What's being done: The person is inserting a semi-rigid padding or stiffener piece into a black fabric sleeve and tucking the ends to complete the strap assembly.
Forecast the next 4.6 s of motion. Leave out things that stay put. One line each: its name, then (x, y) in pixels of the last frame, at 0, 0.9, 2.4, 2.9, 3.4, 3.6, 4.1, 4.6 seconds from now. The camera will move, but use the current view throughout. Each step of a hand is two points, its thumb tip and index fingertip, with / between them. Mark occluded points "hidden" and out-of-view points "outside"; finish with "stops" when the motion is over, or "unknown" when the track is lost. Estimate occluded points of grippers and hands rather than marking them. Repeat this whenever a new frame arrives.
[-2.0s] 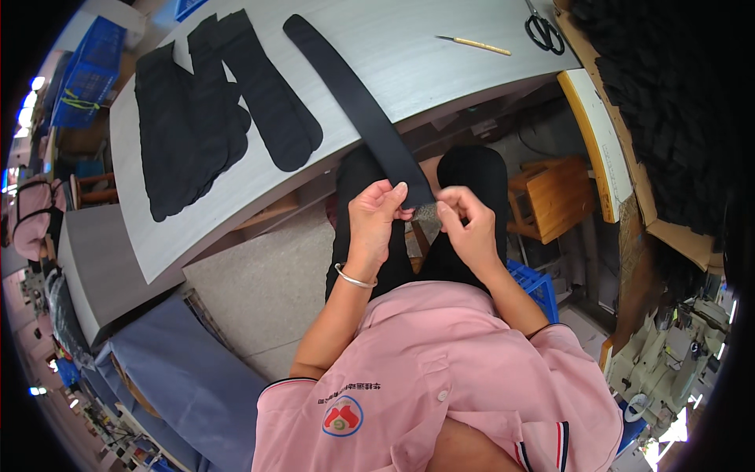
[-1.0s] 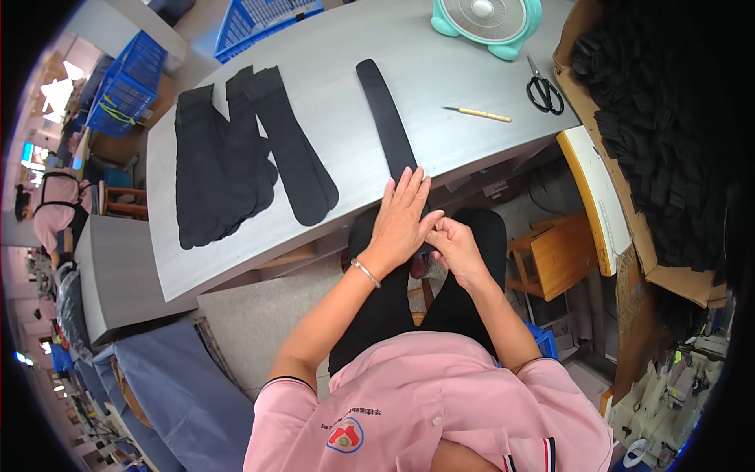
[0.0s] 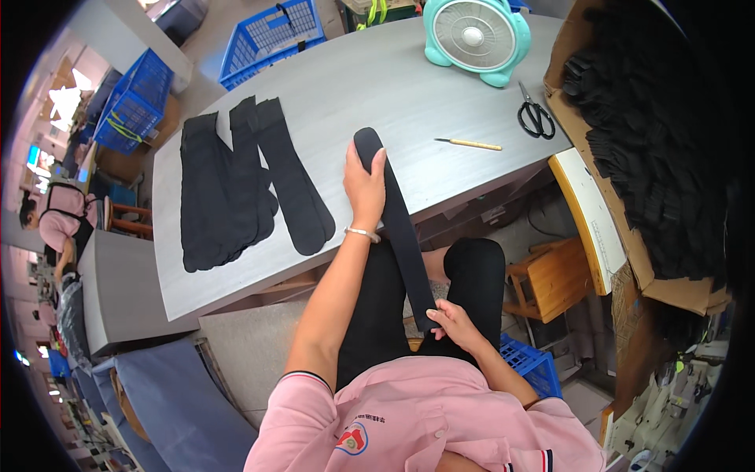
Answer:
black padded strap: (401, 229) (428, 353) (406, 266) (418, 308) (414, 325) (415, 321) (416, 295) (410, 311)
wooden-handled awl: (470, 144) (470, 144) (413, 244) (424, 291) (487, 311) (478, 313) (442, 296) hidden
left hand: (378, 151)/(357, 143) (422, 331)/(422, 320) (388, 252)/(392, 239) (400, 295)/(405, 280) (420, 308)/(422, 291) (419, 299)/(420, 284) (398, 269)/(402, 248) (407, 288)/(411, 256)
right hand: (429, 312)/(432, 317) (436, 333)/(438, 328) (418, 248)/(410, 231) (432, 300)/(421, 283) (449, 312)/(441, 303) (445, 303)/(439, 292) (424, 289)/(428, 261) (441, 286)/(434, 275)

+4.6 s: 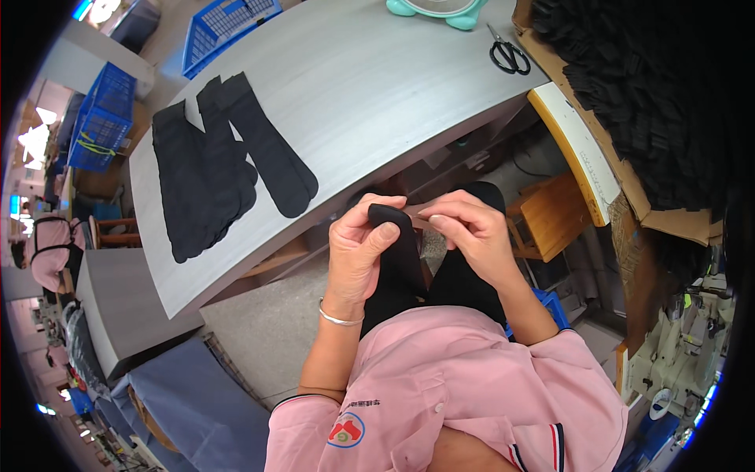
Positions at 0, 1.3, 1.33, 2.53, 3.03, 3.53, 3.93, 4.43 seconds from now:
black padded strap: (403, 254) (401, 254) (400, 255) (386, 168) (419, 191) (539, 311) (508, 365) hidden
wooden-handled awl: hidden (437, 221) (440, 228) (440, 241) hidden hidden hidden (473, 134)
left hand: (395, 227)/(395, 196) (394, 214)/(394, 197) (394, 216)/(395, 200) (385, 135)/(355, 110) (380, 115)/(349, 93) (369, 109)/(344, 90) (361, 114)/(338, 96) (365, 125)/(345, 105)
right hand: (432, 224)/(422, 214) (406, 225)/(417, 199) (403, 231)/(416, 200) (418, 251)/(428, 264) (464, 267)/(476, 282) (523, 379)/(516, 385) (476, 377)/(496, 381) (437, 129)/(433, 114)

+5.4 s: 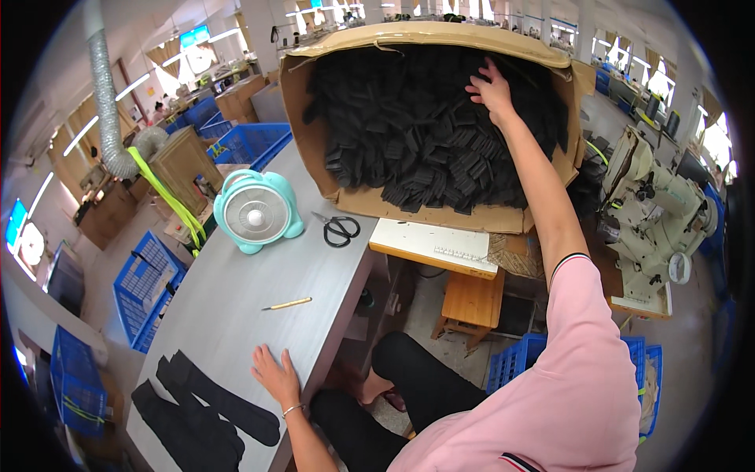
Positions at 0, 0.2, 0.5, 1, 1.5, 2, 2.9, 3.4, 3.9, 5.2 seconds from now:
grey foam padding strip: hidden (455, 102) (362, 229) (298, 389) (342, 376) (392, 359) (372, 376) (372, 386) (368, 393) (394, 387)
black fabric sleeve: (222, 401) (222, 401) (222, 401) (222, 401) (222, 401) (224, 402) (259, 375) (257, 383) (263, 387) (275, 394)
left hand: (285, 354)/(263, 348) (283, 358)/(262, 351) (282, 359)/(267, 354) (328, 396)/(330, 390) (346, 409)/(334, 405) (276, 443)/(273, 438) (292, 399)/(295, 394) (300, 411)/(294, 404) (301, 415)/(297, 409) (325, 415)/(326, 412)
right hand: (471, 77)/(487, 57) (457, 116)/(460, 99) (396, 305)/(382, 289) (385, 388)/(373, 391) (303, 362)/(297, 343) (316, 371)/(307, 361) (314, 397)/(313, 383) (311, 407)/(314, 395) (309, 415)/(304, 401) (335, 418)/(338, 410)

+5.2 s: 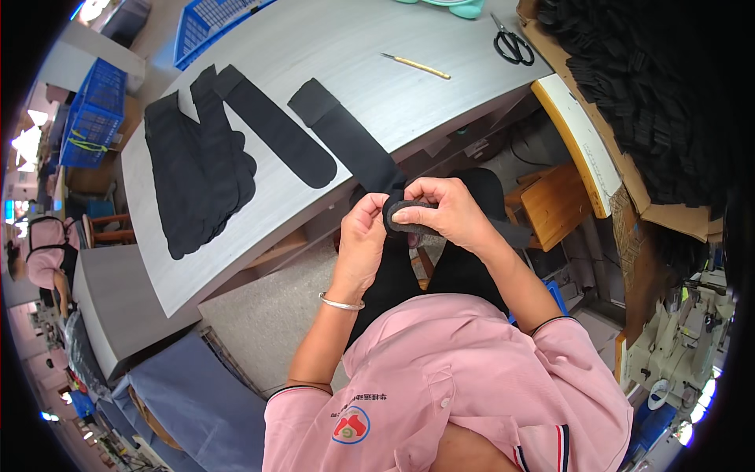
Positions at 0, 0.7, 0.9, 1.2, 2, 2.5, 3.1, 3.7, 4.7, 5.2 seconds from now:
grey foam padding strip: (491, 230) (423, 229) (422, 229) (420, 232) (428, 229) (426, 228) (431, 233) (427, 242) (414, 222) (424, 196)
black fabric sleeve: (355, 144) (352, 145) (354, 144) (356, 145) (364, 140) (362, 139) (363, 154) (363, 160) (356, 145) (349, 134)
left hand: (394, 206)/(397, 203) (390, 212)/(389, 209) (386, 209)/(383, 206) (389, 211)/(386, 208) (405, 203)/(404, 199) (419, 203)/(412, 200) (410, 210)/(410, 217) (413, 201)/(423, 198) (390, 182)/(409, 183) (397, 165)/(415, 162)
right hand: (401, 216)/(410, 209) (401, 218)/(410, 216) (401, 215)/(412, 213) (400, 216)/(413, 214) (416, 212)/(423, 199) (424, 195)/(426, 183) (421, 198)/(422, 192) (419, 207)/(428, 196) (417, 243)/(415, 212) (427, 207)/(420, 187)

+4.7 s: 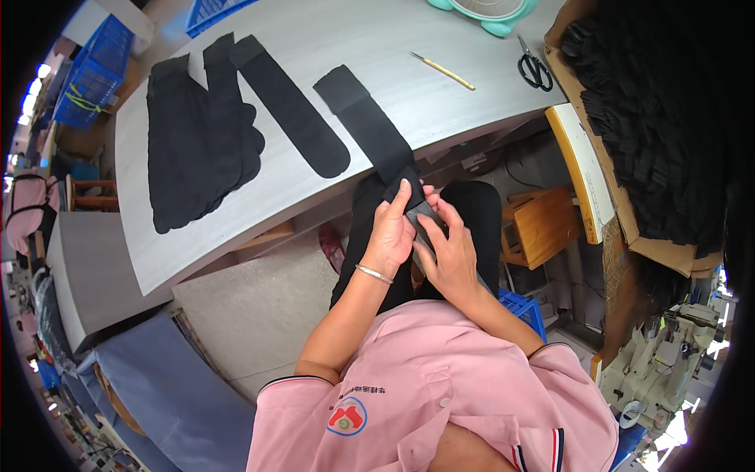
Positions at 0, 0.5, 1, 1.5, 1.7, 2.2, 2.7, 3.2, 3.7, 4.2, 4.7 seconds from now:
grey foam padding strip: (421, 224) (435, 199) (434, 204) (436, 204) (437, 204) (463, 238) (467, 240) (432, 207) (436, 204) (427, 200) (424, 193)
left hand: (402, 181)/(419, 185) (415, 165)/(432, 164) (409, 163)/(425, 170) (413, 164)/(429, 173) (405, 157)/(421, 166) (395, 155)/(413, 163) (403, 164)/(427, 171) (396, 156)/(411, 161) (421, 163)/(430, 172) (414, 171)/(426, 180) (417, 165)/(428, 177)
right hand: (420, 246)/(425, 214) (434, 210)/(430, 190) (432, 221)/(420, 192) (429, 208)/(430, 205) (434, 221)/(426, 202) (415, 200)/(416, 200) (422, 209)/(419, 197) (422, 225)/(419, 208) (425, 217)/(423, 199) (423, 218)/(418, 196) (421, 213)/(415, 189)

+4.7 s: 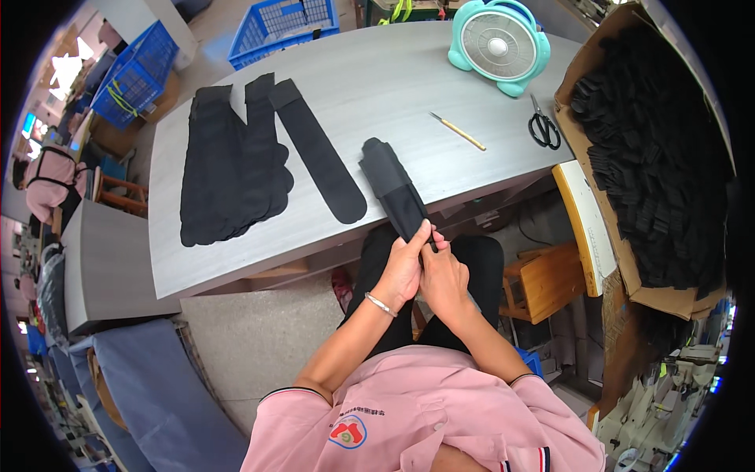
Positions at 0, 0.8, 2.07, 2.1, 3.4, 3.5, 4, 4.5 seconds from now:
grey foam padding strip: (431, 245) (417, 244) (417, 264) (417, 264) (410, 233) (409, 230) (431, 250) (450, 277)
black fabric sleeve: (398, 194) (399, 196) (408, 202) (406, 202) (406, 227) (406, 225) (430, 245) (450, 272)
left hand: (425, 220)/(435, 231) (415, 211)/(427, 214) (406, 208)/(433, 217) (410, 210)/(432, 218) (383, 188)/(391, 182) (388, 190)/(394, 180) (413, 219)/(411, 210) (439, 256)/(437, 237)
right hand: (427, 264)/(423, 242) (444, 232)/(445, 219) (402, 142)/(405, 152) (401, 141)/(404, 152) (427, 161)/(423, 153) (418, 174)/(412, 164) (437, 214)/(439, 213) (457, 235)/(453, 227)

